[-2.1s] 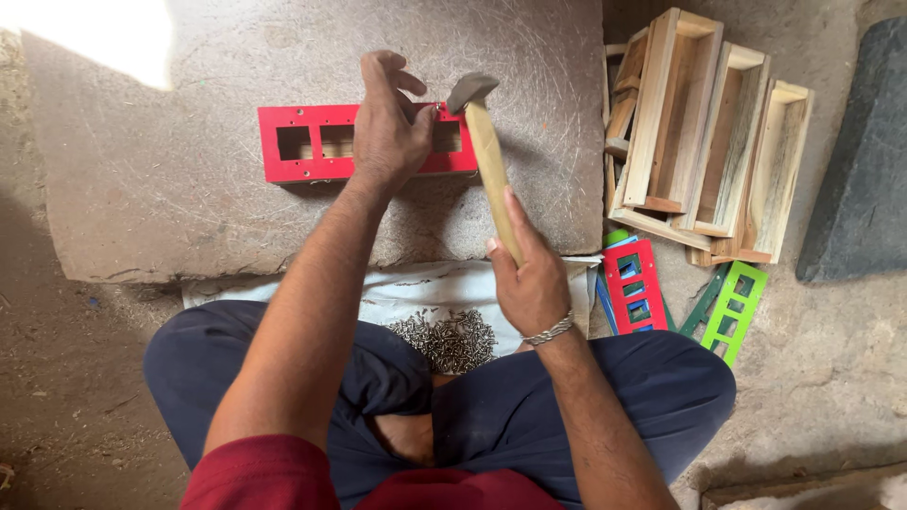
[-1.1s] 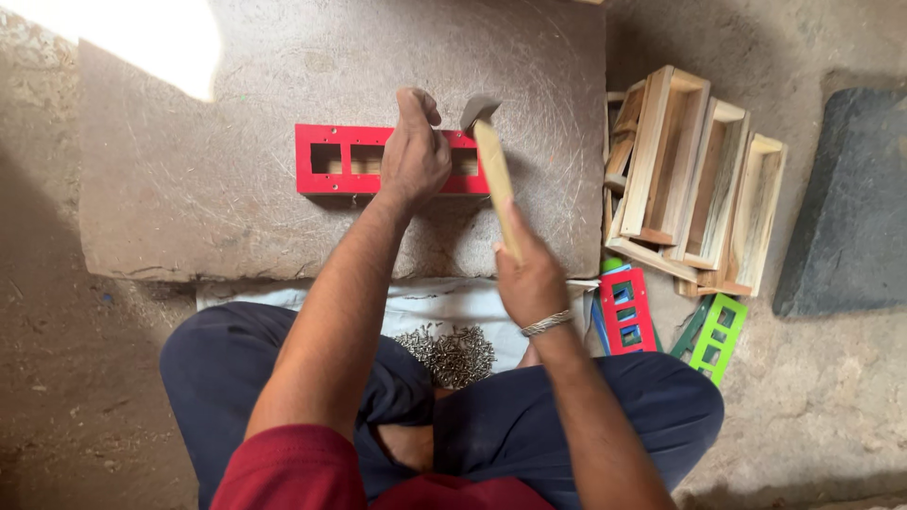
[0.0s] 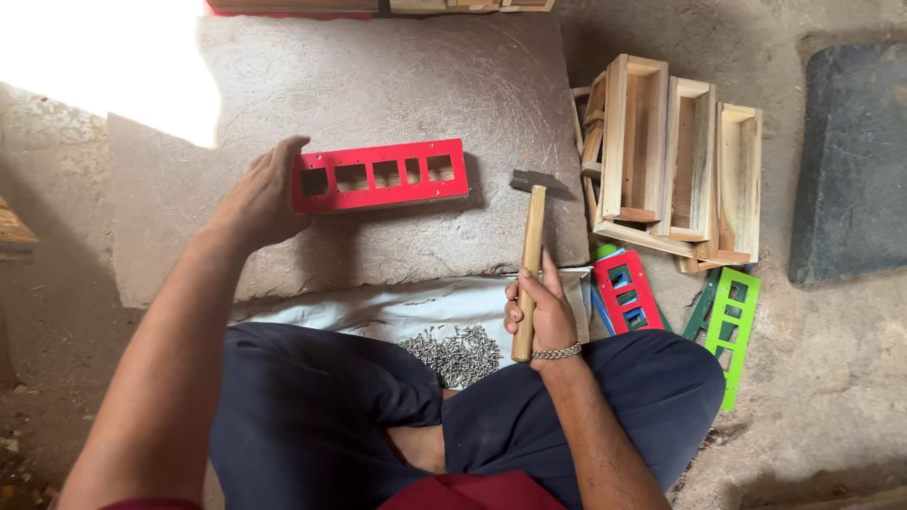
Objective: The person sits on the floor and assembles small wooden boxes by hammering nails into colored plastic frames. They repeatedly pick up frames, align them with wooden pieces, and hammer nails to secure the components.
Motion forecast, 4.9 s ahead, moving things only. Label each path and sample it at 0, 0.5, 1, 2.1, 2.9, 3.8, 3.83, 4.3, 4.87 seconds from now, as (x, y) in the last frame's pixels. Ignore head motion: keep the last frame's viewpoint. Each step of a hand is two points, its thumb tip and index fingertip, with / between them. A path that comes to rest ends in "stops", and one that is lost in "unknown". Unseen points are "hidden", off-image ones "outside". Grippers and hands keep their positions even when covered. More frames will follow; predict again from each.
wooden-handled hammer: (533, 248) (535, 254) (540, 271) (529, 262) (485, 238) (373, 183) (372, 181) (370, 180) (378, 180)
wooden box with red plastic frame: (380, 177) (414, 173) (408, 175) (408, 175) (406, 170) stops
left hand: (319, 213)/(304, 139) (381, 240)/(370, 172) (447, 370)/(450, 365) (332, 161)/(336, 151) (348, 153)/(347, 153) (333, 152)/(300, 122) stops
right hand: (525, 273)/(532, 244) (528, 275)/(526, 269) (533, 288)/(529, 290) (521, 283)/(515, 274) (472, 300)/(502, 251) (395, 248)/(394, 195) stops

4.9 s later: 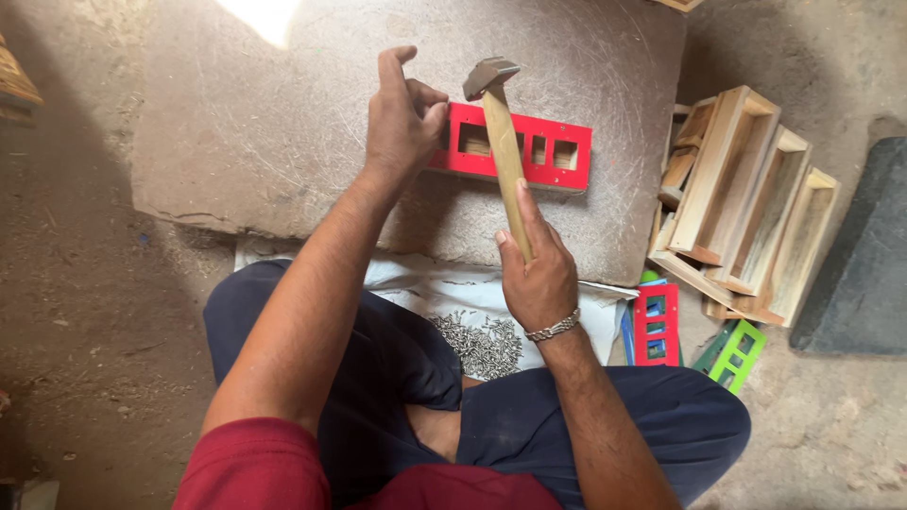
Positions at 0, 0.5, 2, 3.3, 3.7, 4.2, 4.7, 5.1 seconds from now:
wooden-handled hammer: (507, 159) (498, 161) (477, 167) (630, 287) (626, 286) (607, 278) stops
wooden box with red plastic frame: (506, 146) (504, 147) (496, 149) (493, 168) (503, 199) stops
left hand: (438, 101)/(410, 53) (435, 103)/(409, 52) (415, 98)/(398, 51) (484, 190)/(492, 120) (514, 263)/(529, 215) (501, 376)/(500, 361) (501, 375)/(494, 367) (517, 330)/(517, 322)
right hand: (501, 231)/(525, 175) (496, 239)/(515, 183) (492, 228)/(517, 176) (601, 314)/(640, 281) (595, 317)/(638, 282) (579, 322)/(622, 284) (586, 330)/(624, 287) (580, 325)/(616, 284)

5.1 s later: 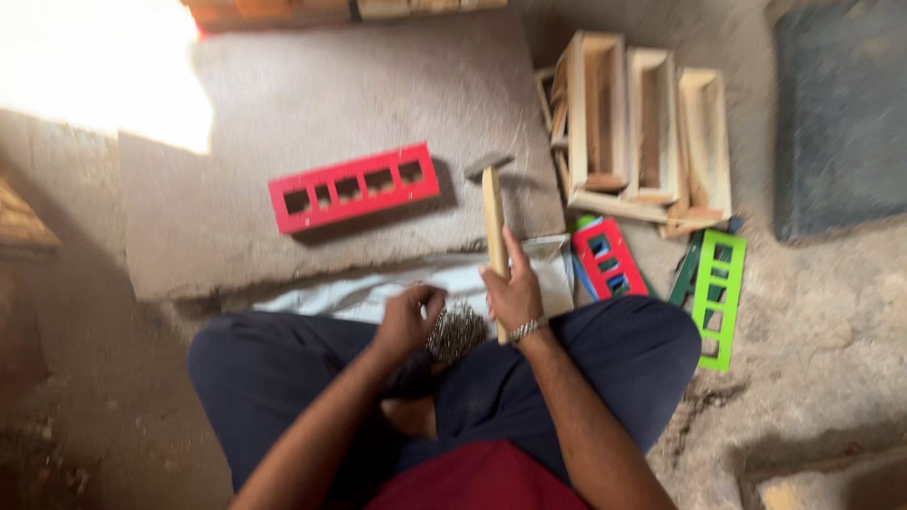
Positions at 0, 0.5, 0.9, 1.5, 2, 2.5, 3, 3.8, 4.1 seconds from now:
wooden-handled hammer: (495, 229) (495, 226) (492, 219) (450, 194) (429, 182) (427, 173) (429, 173) (407, 171) (444, 143)
left hand: (440, 297)/(441, 292) (393, 152)/(396, 145) (398, 147)/(397, 144) (393, 150)/(396, 147) (391, 149)/(362, 114) (390, 148)/(359, 117) (388, 150)/(355, 115) (368, 147)/(352, 126) (368, 149)/(354, 128)
right hand: (482, 271)/(506, 228) (482, 265)/(506, 222) (477, 261)/(503, 221) (455, 254)/(469, 205) (440, 238)/(446, 187) (439, 234)/(443, 182) (441, 234)/(447, 185) (426, 225)/(431, 178) (427, 209)/(449, 175)

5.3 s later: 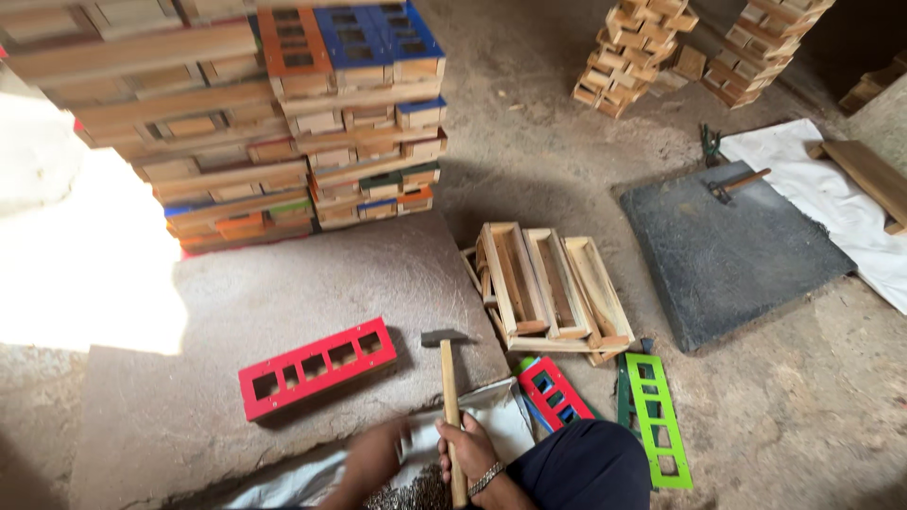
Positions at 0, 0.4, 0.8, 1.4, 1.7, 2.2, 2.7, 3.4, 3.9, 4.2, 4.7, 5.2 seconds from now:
wooden-handled hammer: (449, 397) (452, 400) (451, 402) (449, 403) (437, 399) (431, 399) (389, 396) (283, 383) (279, 381) (285, 382) (371, 306) (277, 322)
left hand: (408, 428)/(410, 418) (426, 499)/(426, 490) (430, 495)/(418, 493) (354, 450)/(363, 444) (234, 399)/(238, 388) (251, 364)/(252, 363) (250, 361)/(252, 366) (248, 368)/(225, 346) (246, 367)/(211, 349) (246, 367)/(211, 349) (226, 381)/(195, 356) (222, 383)/(192, 359)
right hand: (436, 421)/(440, 424) (440, 422)/(441, 423) (438, 423)/(440, 422) (440, 427)/(439, 425) (427, 428)/(427, 419) (430, 414)/(424, 407) (379, 449)/(400, 401) (305, 430)/(297, 386) (305, 426)/(295, 383) (310, 427)/(304, 384) (344, 364)/(371, 321) (295, 406)/(292, 368)

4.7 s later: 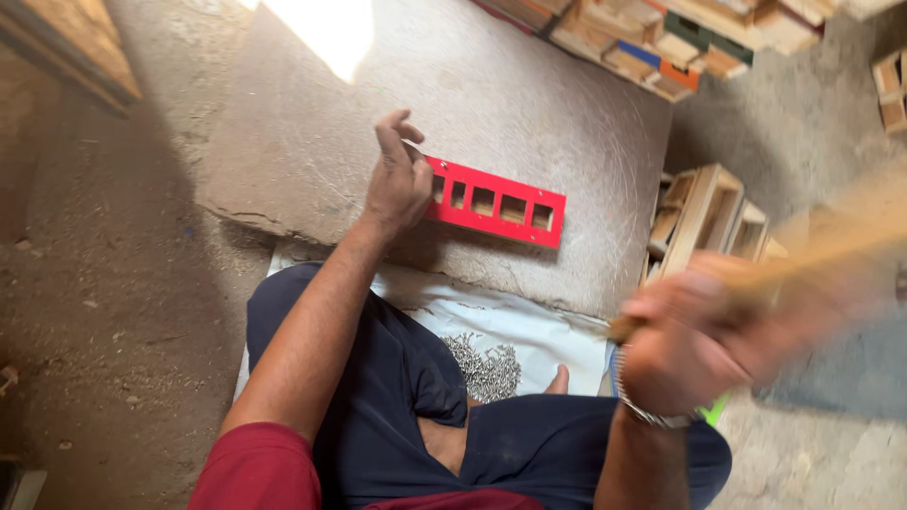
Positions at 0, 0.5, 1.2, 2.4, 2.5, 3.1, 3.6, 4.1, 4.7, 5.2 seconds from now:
wooden-handled hammer: (794, 269) (564, 162) (592, 307) (605, 321) (617, 317) (591, 270) (632, 321) (635, 260) (627, 249) (622, 243)
wooden box with red plastic frame: (485, 203) (482, 201) (494, 206) (499, 208) (499, 208) (492, 195) (501, 226) (628, 189) hidden hidden
left hand: (413, 163)/(403, 114) (411, 164)/(402, 116) (473, 191)/(464, 139) (518, 227)/(507, 190) (518, 228)/(506, 194) (509, 210)/(497, 185) (539, 239)/(517, 171) (652, 242)/(683, 160) outside outside
right hand: (668, 293)/(755, 277) (516, 264)/(551, 228) (565, 341)/(600, 302) (580, 349)/(614, 311) (592, 357)/(634, 315) (565, 332)/(607, 296) (613, 348)/(639, 309) (599, 314)/(635, 266) (588, 297)/(618, 247) (591, 295)/(612, 250)

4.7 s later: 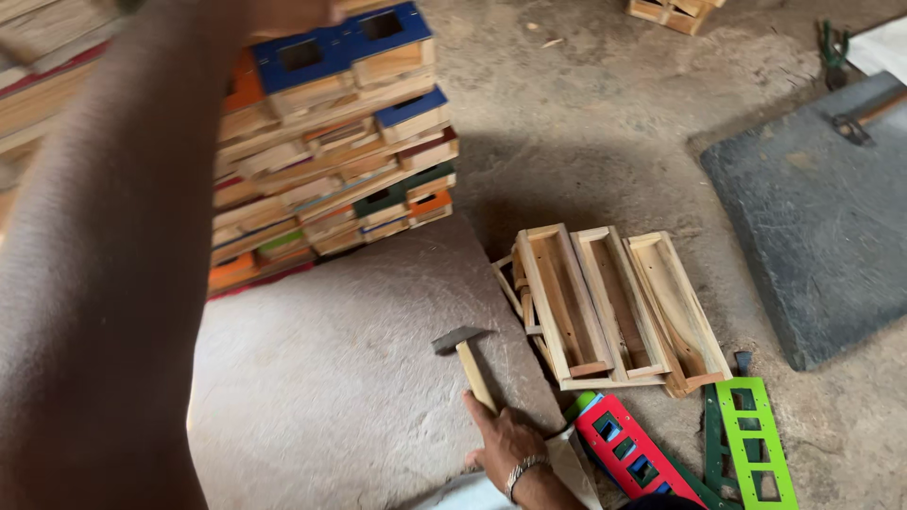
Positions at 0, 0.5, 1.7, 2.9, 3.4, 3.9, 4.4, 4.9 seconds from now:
wooden-handled hammer: (478, 382) (477, 375) (485, 423) (418, 509) (461, 453) outside outside outside
plain wooden box: (563, 302) (563, 302) (339, 448) (331, 477) (331, 477) (319, 489) (348, 467) (339, 462)
left hand: (340, 5)/(301, 1) (528, 139)/(516, 124) (297, 455)/(290, 449) (310, 481)/(306, 493) (310, 485)/(305, 488) outside outside outside
right hand: (470, 461)/(468, 388) (479, 451)/(471, 390) (469, 474)/(471, 412) outside outside/(477, 503) outside outside outside

